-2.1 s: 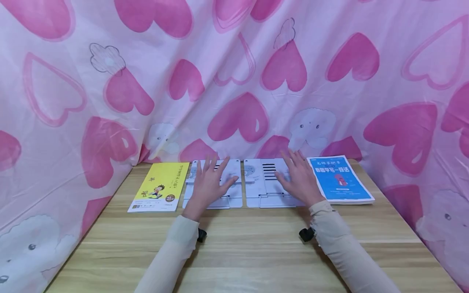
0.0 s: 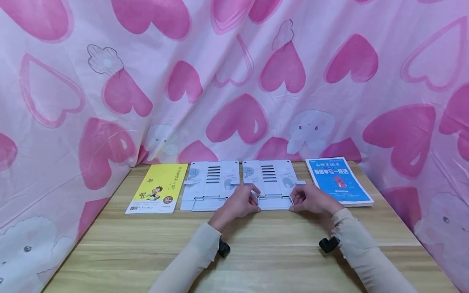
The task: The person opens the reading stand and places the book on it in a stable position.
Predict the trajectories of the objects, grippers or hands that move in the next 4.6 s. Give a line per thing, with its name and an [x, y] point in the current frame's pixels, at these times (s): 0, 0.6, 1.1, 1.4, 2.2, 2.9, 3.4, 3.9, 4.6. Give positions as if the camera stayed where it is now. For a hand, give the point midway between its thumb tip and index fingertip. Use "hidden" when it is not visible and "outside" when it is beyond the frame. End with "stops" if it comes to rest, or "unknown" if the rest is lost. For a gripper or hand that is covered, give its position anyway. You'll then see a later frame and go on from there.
white folding reading stand: [270, 183] [270, 183] [270, 183] [269, 183] [270, 183] [271, 183] [272, 177] [273, 173] [273, 169]
left hand: [262, 204] [261, 208] [261, 209] [263, 201] [249, 180] [249, 177] [245, 169] [246, 167] [244, 164]
right hand: [292, 207] [293, 208] [295, 208] [293, 203] [305, 177] [296, 177] [302, 170] stops

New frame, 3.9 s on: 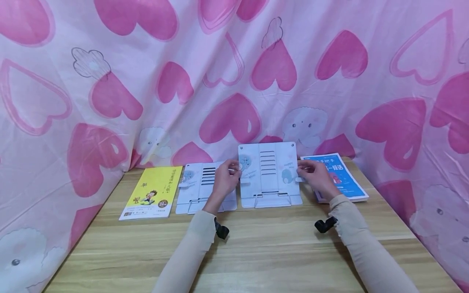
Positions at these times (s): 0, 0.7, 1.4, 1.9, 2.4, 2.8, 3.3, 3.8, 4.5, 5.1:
white folding reading stand: [268, 173] [268, 169] [266, 173] [266, 174] [264, 177] [260, 178] [259, 182] [260, 188] [256, 182] [259, 181]
left hand: [241, 168] [239, 164] [236, 167] [238, 172] [242, 170] [240, 162] [252, 160] [260, 176] [248, 172] [248, 169]
right hand: [299, 166] [300, 168] [299, 177] [298, 181] [293, 190] [283, 195] [274, 198] [269, 196] [275, 200] [273, 197]

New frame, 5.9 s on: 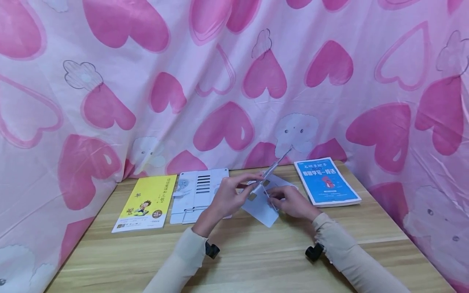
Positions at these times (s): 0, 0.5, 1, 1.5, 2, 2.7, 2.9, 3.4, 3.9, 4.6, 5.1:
white folding reading stand: [262, 194] [263, 194] [262, 193] [262, 193] [276, 180] [276, 181] [275, 181] [276, 181] [271, 179] [276, 170] [275, 169]
left hand: [262, 184] [259, 183] [245, 186] [247, 190] [261, 202] [255, 186] [249, 180] [254, 173] [246, 179] [259, 177] [306, 198]
right hand: [268, 200] [269, 191] [266, 178] [266, 181] [293, 174] [296, 182] [295, 195] [300, 201] [302, 189] [308, 175] [334, 174]

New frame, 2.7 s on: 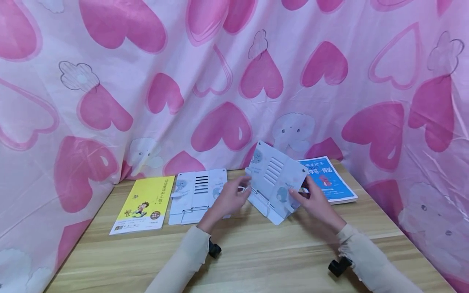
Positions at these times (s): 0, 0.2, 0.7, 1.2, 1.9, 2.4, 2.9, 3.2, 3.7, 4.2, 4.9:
white folding reading stand: [274, 180] [273, 181] [274, 180] [269, 178] [274, 169] stops
blue book: [326, 179] [326, 179] [326, 179] [326, 179] [326, 179] [322, 178] [324, 178] [324, 178] [327, 181] [330, 182] [329, 167]
left hand: [253, 186] [247, 180] [252, 173] [244, 179] [257, 176] [304, 197] [318, 202] [322, 197] [320, 198] [321, 198] [322, 189]
right hand: [294, 180] [293, 194] [297, 199] [300, 188] [305, 174] [331, 173] [336, 177] [337, 179] [348, 187] [349, 188] [348, 174]

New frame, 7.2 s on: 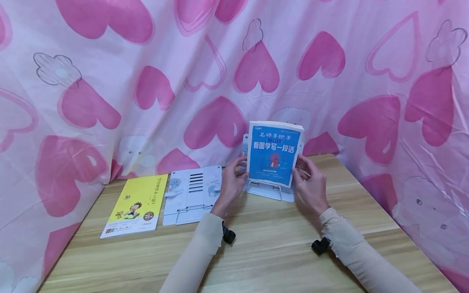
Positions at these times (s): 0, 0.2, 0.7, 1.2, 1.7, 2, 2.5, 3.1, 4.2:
white folding reading stand: [269, 191] [269, 191] [269, 191] [269, 191] [271, 193] [272, 193] [283, 194] stops
blue book: [273, 155] [273, 157] [272, 163] [273, 163] [272, 163] [276, 163] [289, 164] [292, 165] [293, 165]
left hand: [249, 166] [249, 166] [249, 170] [249, 171] [249, 171] [251, 170] [262, 172] [258, 172] [194, 195]
right hand: [296, 163] [295, 164] [296, 166] [296, 169] [296, 170] [298, 170] [311, 168] [321, 162] [232, 185]

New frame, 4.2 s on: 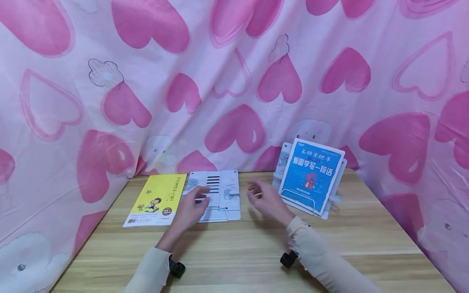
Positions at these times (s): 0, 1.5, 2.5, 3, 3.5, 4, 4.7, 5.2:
left hand: [210, 195] [203, 214] [199, 219] [207, 216] [193, 186] [194, 191] [187, 184] [187, 184]
right hand: [247, 189] [228, 213] [230, 220] [229, 221] [232, 194] [234, 193] [245, 185] [245, 185]

